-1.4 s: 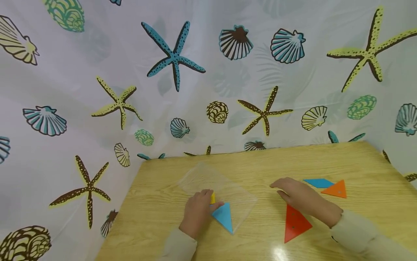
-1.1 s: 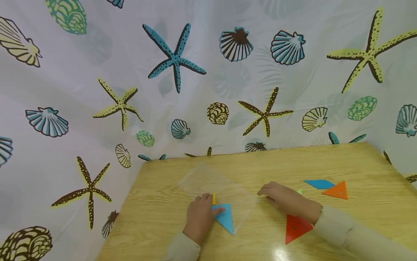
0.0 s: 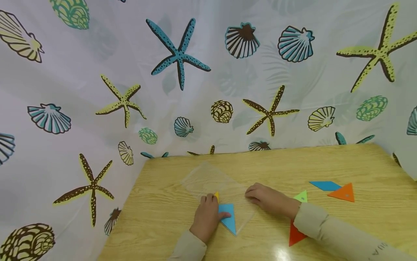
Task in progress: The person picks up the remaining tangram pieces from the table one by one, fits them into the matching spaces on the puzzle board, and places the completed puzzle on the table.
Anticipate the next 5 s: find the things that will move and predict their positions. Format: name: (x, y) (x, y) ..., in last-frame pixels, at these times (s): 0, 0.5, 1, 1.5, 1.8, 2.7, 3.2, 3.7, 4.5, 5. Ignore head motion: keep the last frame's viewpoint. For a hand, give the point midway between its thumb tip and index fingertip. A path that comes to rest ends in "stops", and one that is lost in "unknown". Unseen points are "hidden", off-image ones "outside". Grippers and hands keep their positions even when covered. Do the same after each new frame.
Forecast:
clear plastic puzzle case: (220, 194) (221, 193) (228, 191) (236, 188) (236, 187) (247, 188) (255, 186) stops
large light blue triangle: (229, 216) (228, 215) (230, 214) (235, 211) (235, 210) (243, 212) (250, 210) (251, 209) stops
small yellow triangle: (216, 196) (217, 195) (225, 191) (233, 189) (233, 188) (246, 189) (254, 189) (254, 187) stops
left hand: (223, 204) (223, 203) (228, 199) (235, 196) (235, 196) (245, 197) (252, 196) stops
right hand: (247, 195) (248, 197) (258, 200) (265, 204) (265, 204) (276, 214) (282, 215) (283, 214) (283, 209) (283, 212)

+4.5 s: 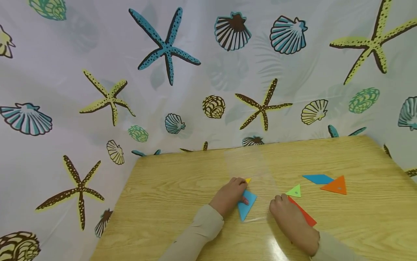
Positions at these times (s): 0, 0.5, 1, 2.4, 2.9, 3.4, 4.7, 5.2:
large red triangle: (303, 214) (303, 214) (303, 214) (303, 214) (306, 224) (301, 224) (300, 216) (289, 210)
right hand: (277, 205) (277, 208) (276, 208) (299, 212) (296, 214) (297, 217) (306, 210) (295, 203)

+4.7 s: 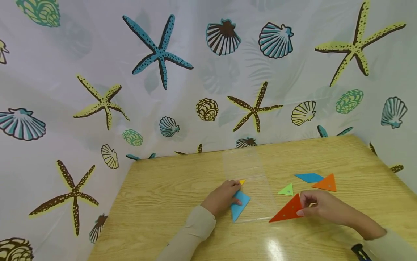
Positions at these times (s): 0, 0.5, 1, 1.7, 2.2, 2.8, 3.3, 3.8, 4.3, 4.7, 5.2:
large red triangle: (289, 210) (280, 206) (267, 211) (259, 212) (256, 216) (254, 217) (252, 214) (250, 213) (251, 212) (251, 212) (255, 213)
right hand: (297, 207) (286, 201) (273, 202) (264, 202) (261, 203) (260, 217) (259, 214) (258, 211) (255, 212) (255, 212) (267, 207)

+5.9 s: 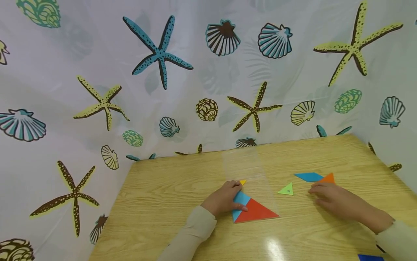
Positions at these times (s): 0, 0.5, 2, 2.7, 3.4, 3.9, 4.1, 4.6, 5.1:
blue parallelogram: (309, 177) (309, 177) (304, 179) (300, 182) (291, 186) (281, 193) (277, 192) (270, 193) (270, 197)
orange triangle: (328, 181) (326, 185) (322, 205) stops
right hand: (306, 193) (322, 184) (298, 179) (293, 179) (283, 176) (276, 183) (274, 186) (272, 194) (273, 199)

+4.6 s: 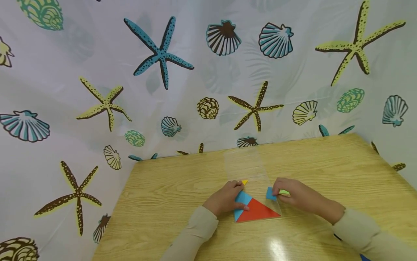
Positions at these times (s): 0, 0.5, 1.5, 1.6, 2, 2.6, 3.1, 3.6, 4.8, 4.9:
blue parallelogram: (272, 194) (272, 198) (268, 197) (267, 197) (266, 197) (260, 198) (268, 198) (269, 199) stops
right hand: (273, 194) (275, 199) (264, 195) (264, 195) (261, 195) (255, 196) (262, 195) stops

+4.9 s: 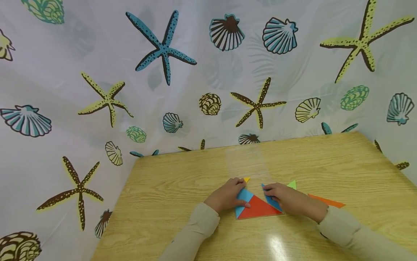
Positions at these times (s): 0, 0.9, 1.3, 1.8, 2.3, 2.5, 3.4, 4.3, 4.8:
dark blue square: hidden hidden hidden (377, 260) (377, 260) (377, 260) (367, 260) outside (351, 260)
right hand: (267, 193) (269, 194) (280, 201) (314, 214) (350, 238) (354, 244) (356, 254) (346, 250) unknown

